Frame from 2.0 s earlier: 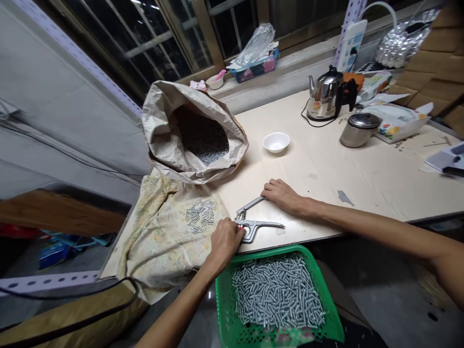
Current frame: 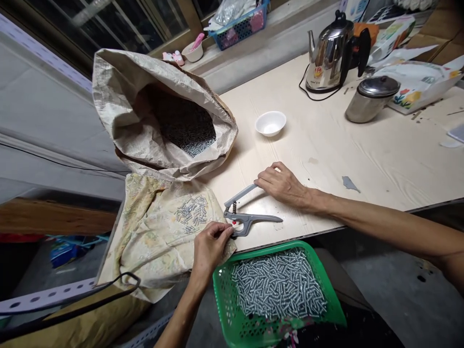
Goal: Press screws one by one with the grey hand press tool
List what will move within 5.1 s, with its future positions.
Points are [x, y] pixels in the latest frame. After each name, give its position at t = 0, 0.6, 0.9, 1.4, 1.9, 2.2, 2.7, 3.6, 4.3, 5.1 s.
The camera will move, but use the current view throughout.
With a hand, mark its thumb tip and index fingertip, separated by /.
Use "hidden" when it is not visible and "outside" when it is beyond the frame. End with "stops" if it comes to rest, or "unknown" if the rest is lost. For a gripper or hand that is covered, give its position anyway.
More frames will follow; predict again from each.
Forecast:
grey hand press tool: [246, 219] [249, 229] [249, 229] [250, 229] [249, 230] [248, 230] [256, 217] [250, 219] [253, 215] [252, 219]
small silver screw: [233, 227] [237, 240] [237, 238] [237, 239] [236, 240] hidden hidden [234, 228] hidden hidden
left hand: [232, 227]/[233, 229] [239, 238]/[235, 244] [239, 238]/[235, 246] [239, 238]/[236, 246] [236, 238]/[233, 250] [250, 234]/[243, 208] [255, 221]/[255, 219] [231, 228]/[230, 238] [195, 233]/[197, 237] [238, 228]/[237, 231]
right hand: [262, 180]/[258, 186] [260, 186]/[261, 192] [261, 188]/[262, 192] [267, 198]/[265, 203] [263, 232]/[263, 208] [260, 228]/[258, 209] [260, 214]/[262, 216] [265, 183]/[265, 189] [269, 181]/[267, 186] [268, 179]/[265, 185]

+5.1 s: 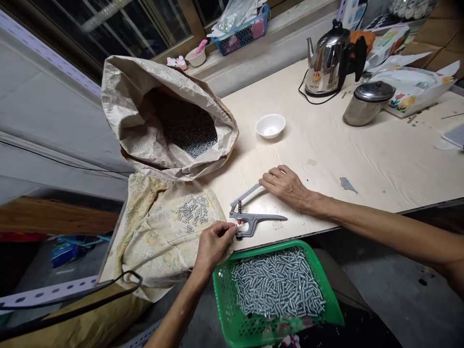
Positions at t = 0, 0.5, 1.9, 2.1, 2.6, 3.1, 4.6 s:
grey hand press tool: [252, 218] [252, 224] [253, 228] [252, 228] [253, 228] [251, 227] [246, 220]
small silver screw: [237, 226] [239, 233] [240, 238] [240, 238] [241, 239] hidden [236, 227]
left hand: [238, 227]/[237, 230] [240, 232]/[237, 239] [246, 237]/[239, 241] [246, 238]/[239, 241] [246, 237]/[239, 242] [242, 231]/[238, 226] [235, 225]/[232, 235]
right hand: [267, 179]/[264, 185] [265, 183]/[264, 189] [261, 231]/[263, 200] [263, 235]/[261, 198] [266, 231]/[263, 201] [268, 230]/[267, 209] [262, 186]/[262, 191]

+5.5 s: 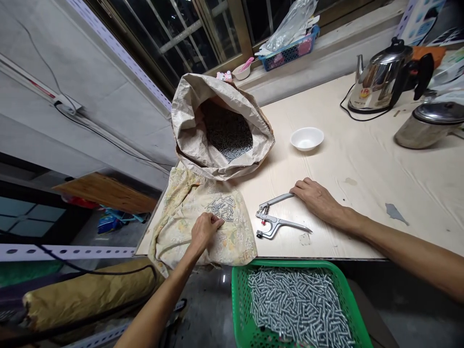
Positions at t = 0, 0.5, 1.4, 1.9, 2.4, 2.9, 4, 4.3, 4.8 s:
grey hand press tool: [275, 221] [276, 221] [274, 221] [276, 222] [276, 234] [288, 230] [295, 232] [294, 232] [299, 231]
small silver screw: hidden hidden [258, 222] [261, 228] [261, 241] [275, 240] [279, 240] [279, 240] hidden
left hand: [222, 221]/[218, 225] [216, 222]/[218, 226] [262, 223]/[259, 227] [261, 226]/[260, 230] [262, 239]/[257, 247] [277, 239]/[273, 244] [282, 240]/[278, 244] [284, 239]/[277, 244] [301, 236]/[307, 212]
right hand: [299, 191]/[294, 197] [299, 191]/[294, 196] [299, 190]/[295, 194] [299, 186]/[293, 190] [295, 196]/[292, 199] [298, 191]/[294, 194] [308, 242]/[301, 206] [305, 238]/[302, 207] [309, 240]/[305, 216]

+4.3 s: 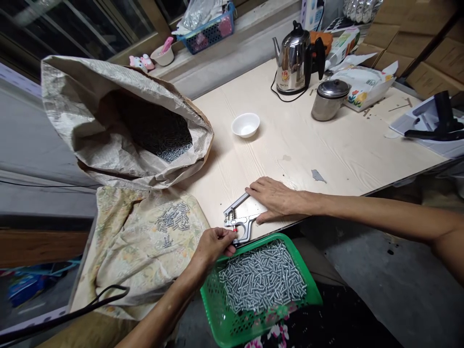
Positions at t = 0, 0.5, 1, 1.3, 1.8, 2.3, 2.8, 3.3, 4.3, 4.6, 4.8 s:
grey hand press tool: [246, 221] [251, 219] [249, 207] [247, 209] [230, 216] [232, 209] [233, 210] [233, 210] stops
small silver screw: [236, 234] hidden hidden hidden [219, 228] hidden hidden hidden hidden hidden hidden
left hand: [240, 231]/[236, 238] [254, 222]/[254, 199] [252, 213]/[246, 205] [249, 210]/[246, 210] [214, 224]/[212, 231] [214, 223]/[213, 232] [177, 233]/[179, 235] [176, 236]/[180, 240] [218, 228]/[219, 230] [223, 225]/[222, 227] [223, 225]/[222, 227]
right hand: [257, 223]/[249, 196] [262, 223]/[255, 202] [261, 208]/[258, 199] [256, 204]/[258, 204] [244, 217]/[243, 209] [241, 205]/[245, 205] [242, 205]/[245, 206] [241, 205]/[245, 206] [242, 204]/[245, 210] stops

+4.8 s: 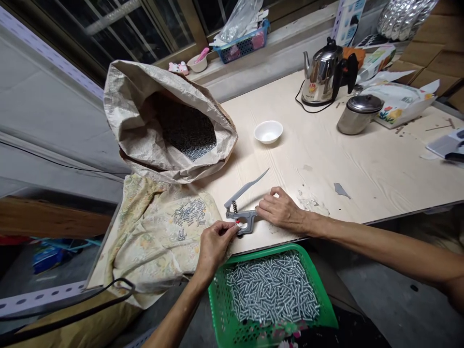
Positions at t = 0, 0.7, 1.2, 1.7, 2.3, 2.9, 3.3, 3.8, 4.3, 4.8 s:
grey hand press tool: [248, 215] [249, 220] [250, 220] [249, 222] [258, 212] [245, 220] stops
left hand: [238, 225]/[237, 228] [245, 231]/[240, 235] [250, 233]/[242, 238] [243, 227]/[239, 226] [261, 215]/[260, 214] [237, 227]/[230, 238] [240, 230]/[235, 243] [222, 253]/[224, 258] [193, 226]/[195, 232] [206, 223]/[206, 224]
right hand: [261, 207]/[263, 214] [259, 209]/[264, 215] [267, 223]/[254, 190] [263, 218]/[264, 204] [264, 208]/[266, 212] [260, 215]/[263, 214] [260, 212]/[263, 215] stops

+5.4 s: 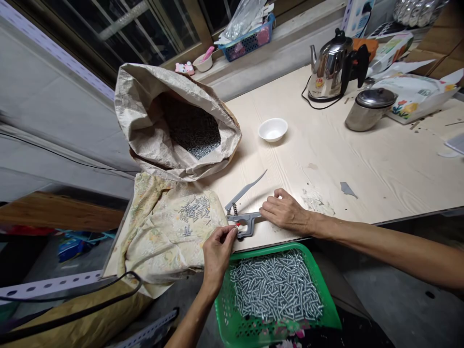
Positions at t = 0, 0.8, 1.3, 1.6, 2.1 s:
small silver screw: [236, 228] [242, 236] stops
left hand: [235, 228]/[236, 229] [247, 234]/[242, 241] [251, 233]/[244, 243] [251, 232]/[243, 243] [244, 226]/[239, 227]
right hand: [264, 208]/[268, 214] [265, 210]/[270, 216] [269, 228]/[256, 197] [269, 224]/[256, 192] [267, 222]/[261, 202]

